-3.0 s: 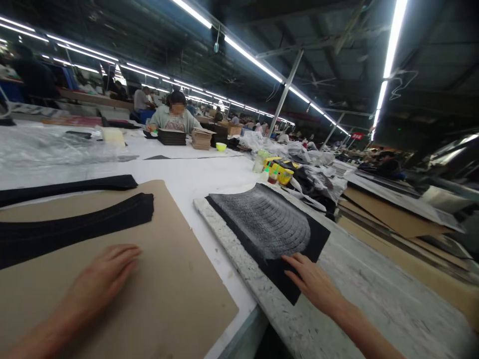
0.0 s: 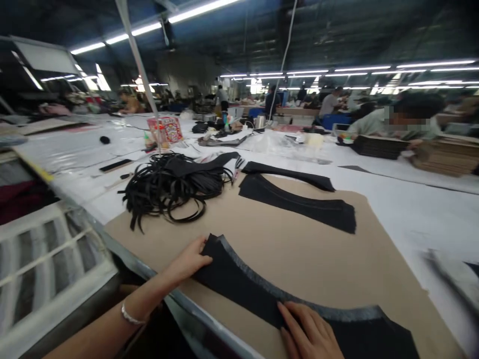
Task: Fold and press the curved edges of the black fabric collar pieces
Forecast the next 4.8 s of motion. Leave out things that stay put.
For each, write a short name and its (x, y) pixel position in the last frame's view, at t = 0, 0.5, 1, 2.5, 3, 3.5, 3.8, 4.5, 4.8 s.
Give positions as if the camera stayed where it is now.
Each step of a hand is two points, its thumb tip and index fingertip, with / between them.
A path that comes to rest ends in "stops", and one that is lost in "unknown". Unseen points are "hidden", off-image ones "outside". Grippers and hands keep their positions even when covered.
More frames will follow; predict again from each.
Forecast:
thin black strip: hidden (195, 215) (246, 248) outside (282, 307) (279, 294) stops
left hand: (212, 260)/(218, 248) (191, 214)/(193, 216) (240, 246)/(249, 251) outside (269, 290)/(270, 298) (267, 280)/(272, 287) stops

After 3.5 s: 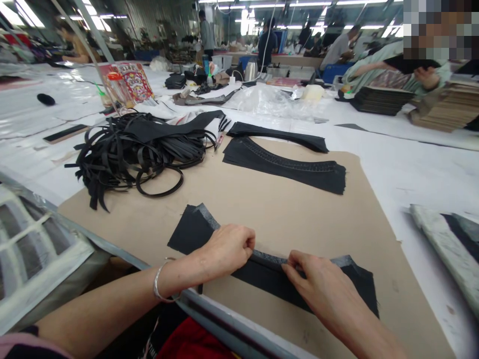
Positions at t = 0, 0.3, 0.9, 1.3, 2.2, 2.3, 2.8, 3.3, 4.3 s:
left hand: (247, 249)/(252, 255) (249, 250)/(253, 255) (246, 250)/(252, 256) (248, 250)/(252, 255) (250, 249)/(256, 248) (256, 253)/(267, 255) (260, 275)/(281, 270) (257, 279)/(292, 273) (260, 279)/(293, 275)
right hand: (289, 262)/(292, 277) (291, 262)/(293, 277) (289, 261)/(292, 277) (289, 262)/(292, 277) (291, 264)/(294, 262) (291, 265)/(294, 261) (327, 272)/(333, 280) (329, 270)/(331, 277) (354, 272)/(352, 276)

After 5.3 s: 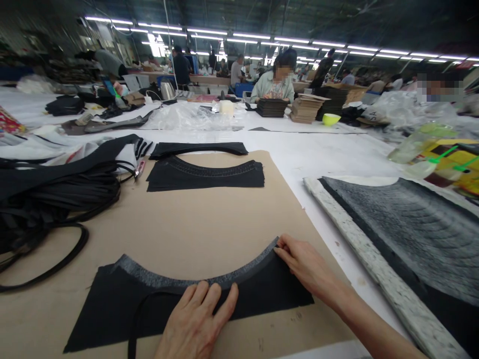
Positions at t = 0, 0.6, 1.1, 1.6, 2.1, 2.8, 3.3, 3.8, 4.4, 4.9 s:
thin black strip: (199, 289) (207, 289) (186, 302) (191, 298) (195, 293) (199, 294) (200, 294) (199, 292) hidden hidden
left hand: (209, 313)/(237, 288) (215, 314)/(236, 286) (148, 308)/(161, 287) (141, 295)/(145, 280) (135, 285)/(143, 282) (135, 280)/(135, 271) (117, 271)/(124, 266) (116, 272)/(122, 262) (110, 282)/(129, 273) (107, 267)/(118, 259)
right hand: (279, 248)/(284, 255) (276, 248)/(284, 253) (202, 303)/(187, 301) (210, 300)/(182, 296) (211, 297)/(182, 294) (174, 305)/(145, 292) (174, 307)/(148, 291) (175, 307)/(147, 290) (172, 305)/(146, 291) (143, 289)/(126, 281)

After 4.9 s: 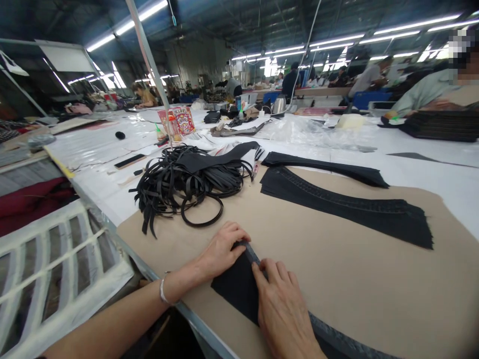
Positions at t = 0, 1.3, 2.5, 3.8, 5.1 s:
black curved fabric collar piece: (314, 339) (296, 331) (302, 332) (305, 333) (332, 358)
left hand: (243, 246)/(251, 244) (239, 248)/(248, 248) (232, 244)/(245, 251) (227, 256)/(240, 256) (247, 270)/(266, 282)
right hand: (266, 284)/(251, 266) (255, 261)/(252, 260) (259, 271)/(246, 258) (254, 265)/(244, 235) (278, 292)/(271, 291)

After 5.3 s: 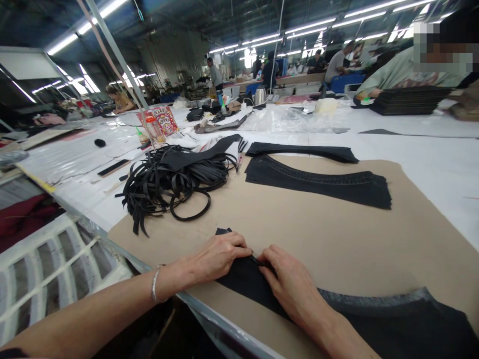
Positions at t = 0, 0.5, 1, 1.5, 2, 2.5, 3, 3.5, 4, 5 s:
black curved fabric collar piece: (311, 309) (320, 314) (327, 319) (324, 321) (328, 326) (323, 326) (320, 334) (325, 339) outside outside
left hand: (237, 252)/(254, 259) (242, 263)/(260, 263) (243, 267)/(261, 266) (245, 275)/(273, 275) (253, 279)/(278, 273) (277, 308)/(299, 293) (285, 302)/(292, 285) (297, 349)/(315, 315) (310, 319)/(327, 321) outside/(359, 343)
right hand: (266, 266)/(261, 269) (276, 274)/(270, 280) (286, 282)/(280, 290) (298, 290)/(290, 297) (315, 300)/(308, 307) (316, 302)/(311, 312) (323, 317)/(319, 319) (333, 323)/(329, 333) (335, 337)/(332, 336) (380, 357)/outside

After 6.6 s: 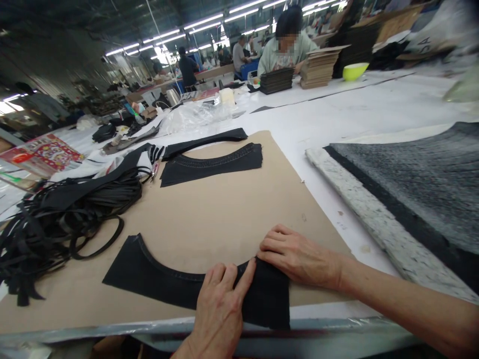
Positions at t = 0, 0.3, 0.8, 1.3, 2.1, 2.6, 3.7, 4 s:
black curved fabric collar piece: (195, 294) (194, 294) (194, 293) (194, 294) (195, 292) (193, 293) (180, 300) (177, 303)
left hand: (229, 286)/(254, 258) (230, 284)/(255, 255) (231, 284)/(256, 256) (240, 273)/(253, 252) (249, 277)/(265, 254) (252, 278)/(263, 255) (260, 266)/(260, 253) (264, 261)/(274, 265)
right hand: (266, 260)/(263, 263) (271, 259)/(258, 257) (273, 259)/(263, 260) (268, 262)/(261, 259) (290, 256)/(267, 253) (292, 264)/(266, 254) (273, 264)/(275, 268) (271, 268)/(271, 274)

